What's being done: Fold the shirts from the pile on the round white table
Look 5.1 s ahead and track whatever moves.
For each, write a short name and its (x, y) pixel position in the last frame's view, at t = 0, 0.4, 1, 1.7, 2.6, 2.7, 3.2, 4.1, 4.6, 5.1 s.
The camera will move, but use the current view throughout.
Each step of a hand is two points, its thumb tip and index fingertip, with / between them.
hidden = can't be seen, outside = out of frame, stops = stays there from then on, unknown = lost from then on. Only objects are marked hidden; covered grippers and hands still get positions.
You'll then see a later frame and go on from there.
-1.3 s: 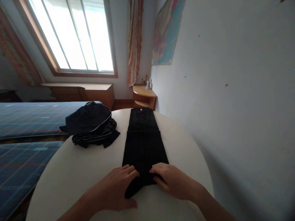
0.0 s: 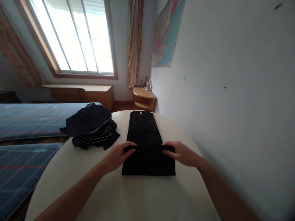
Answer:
black collared shirt: (146, 144) (145, 139) (145, 162) (145, 163) (144, 161) (145, 165) (147, 175) (147, 168) (147, 167) (151, 161)
left hand: (134, 150)/(136, 148) (134, 140)/(136, 138) (133, 166)/(136, 159) (135, 170)/(137, 166) (134, 143)/(135, 142) (133, 147)/(135, 146) (133, 158)/(134, 158) (130, 133)/(132, 131) (133, 134)/(134, 129) (146, 147)/(145, 137)
right hand: (164, 152)/(161, 150) (156, 141)/(154, 138) (158, 170)/(156, 163) (154, 170)/(154, 168) (152, 143)/(151, 143) (153, 147)/(152, 145) (158, 160)/(155, 158) (154, 131)/(154, 127) (153, 130)/(152, 128) (148, 135)/(149, 130)

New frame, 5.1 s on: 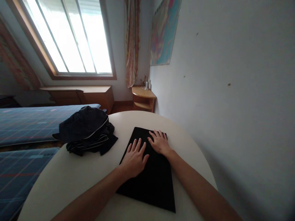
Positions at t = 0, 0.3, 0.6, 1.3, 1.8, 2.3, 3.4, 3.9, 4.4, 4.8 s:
black collared shirt: (151, 167) (151, 162) (153, 163) (155, 159) (153, 153) (152, 152) (152, 155) (151, 155) (151, 159) (147, 159)
left hand: (145, 152)/(143, 141) (144, 159)/(145, 146) (147, 160)/(144, 146) (155, 168)/(153, 147) (149, 160)/(148, 146) (141, 153)/(141, 140) (155, 176)/(162, 159) (158, 177)/(167, 168) (148, 155)/(148, 144) (124, 140)/(128, 136)
right hand: (147, 138)/(148, 132) (160, 139)/(166, 136) (150, 147)/(150, 137) (153, 142)/(154, 134) (157, 140)/(158, 134) (169, 136)/(173, 133) (170, 136)/(167, 135) (169, 137)/(166, 135) (168, 132)/(164, 130) (156, 132)/(152, 130)

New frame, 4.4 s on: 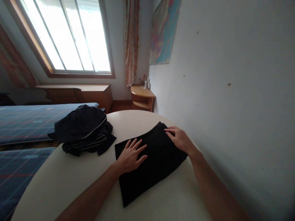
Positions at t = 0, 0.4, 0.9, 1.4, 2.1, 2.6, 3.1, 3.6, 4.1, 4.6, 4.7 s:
black collared shirt: (150, 160) (146, 160) (140, 165) (144, 154) (150, 144) (149, 148) (149, 157) (152, 165) (150, 177) (139, 166) (140, 165)
left hand: (147, 156)/(148, 144) (123, 140)/(126, 136) (105, 138)/(114, 133) (118, 140)/(119, 133) (130, 146)/(133, 138) (142, 157)/(141, 147) (140, 154)/(136, 141) (147, 159)/(147, 163) (146, 156)/(149, 146) (135, 145)/(131, 144) (136, 148)/(136, 141)
right hand: (167, 132)/(164, 130) (156, 132)/(152, 130) (121, 159)/(117, 156) (132, 163)/(127, 159) (149, 149)/(143, 144) (153, 149)/(151, 142) (147, 148)/(149, 138) (153, 143)/(153, 143) (147, 150)/(144, 141) (140, 159)/(141, 142) (141, 159)/(141, 141)

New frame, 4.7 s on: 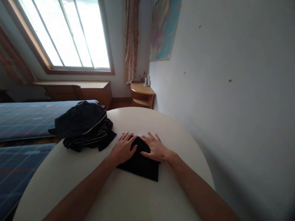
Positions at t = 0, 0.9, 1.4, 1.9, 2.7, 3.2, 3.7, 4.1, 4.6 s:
black collared shirt: (140, 160) (135, 149) (139, 144) (141, 138) (176, 129) (179, 128) stops
dark gray polo shirt with white trim: (80, 119) (80, 119) (80, 119) (80, 119) (80, 119) (80, 119) (80, 117) (82, 116) (121, 148)
left hand: (136, 144)/(136, 138) (130, 140)/(132, 134) (142, 155)/(144, 142) (125, 143)/(127, 129) (130, 147)/(130, 137) (130, 144)/(130, 133) (92, 126)/(86, 119) (91, 119)/(90, 119) (125, 128)/(122, 129)
right hand: (141, 154)/(141, 137) (133, 150)/(133, 136) (140, 140)/(143, 131) (130, 157)/(128, 142) (163, 132)/(165, 126) (164, 131)/(165, 126) (148, 138)/(147, 132) (148, 138)/(147, 132) (143, 140)/(144, 139)

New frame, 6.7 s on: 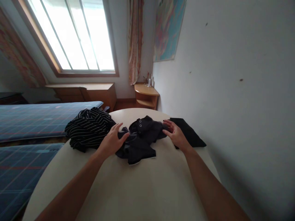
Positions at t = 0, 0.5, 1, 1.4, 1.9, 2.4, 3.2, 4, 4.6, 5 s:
dark gray polo shirt with white trim: (140, 139) (140, 144) (144, 137) (144, 136) (141, 134) (141, 136) (141, 142) (137, 138) (139, 148) (139, 148)
left hand: (129, 135)/(125, 124) (130, 142)/(130, 142) (133, 141)/(138, 137) (136, 148)/(140, 149) (118, 127)/(114, 119) (124, 127)/(121, 124) (118, 139)/(115, 123) (104, 122)/(106, 114) (112, 137)/(111, 128) (113, 140)/(110, 137)
right hand: (163, 130)/(164, 120) (164, 135)/(160, 130) (165, 133)/(163, 127) (167, 136)/(163, 133) (178, 127)/(175, 125) (160, 138)/(159, 137) (162, 133)/(164, 124) (180, 121)/(181, 121) (169, 132)/(170, 128) (168, 131)/(170, 132)

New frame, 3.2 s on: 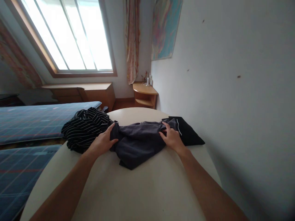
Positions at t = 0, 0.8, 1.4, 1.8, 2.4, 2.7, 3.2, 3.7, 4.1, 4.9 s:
dark gray polo shirt with white trim: (140, 141) (135, 137) (138, 147) (138, 147) (137, 145) (137, 145) (138, 139) (139, 140) (141, 135) (142, 137)
left hand: (116, 139)/(113, 123) (101, 123)/(103, 114) (110, 138)/(109, 128) (111, 141)/(108, 137) (107, 131)/(110, 127) (112, 131)/(111, 120) (110, 132)/(109, 121) (113, 143)/(109, 129) (105, 129)/(108, 127) (110, 136)/(110, 130)
right hand: (161, 132)/(163, 123) (178, 119)/(179, 119) (167, 130)/(168, 127) (167, 130)/(168, 130) (171, 127)/(172, 116) (168, 129)/(168, 122) (173, 127)/(176, 119) (169, 129)/(172, 133) (179, 121)/(179, 123) (179, 130)/(181, 124)

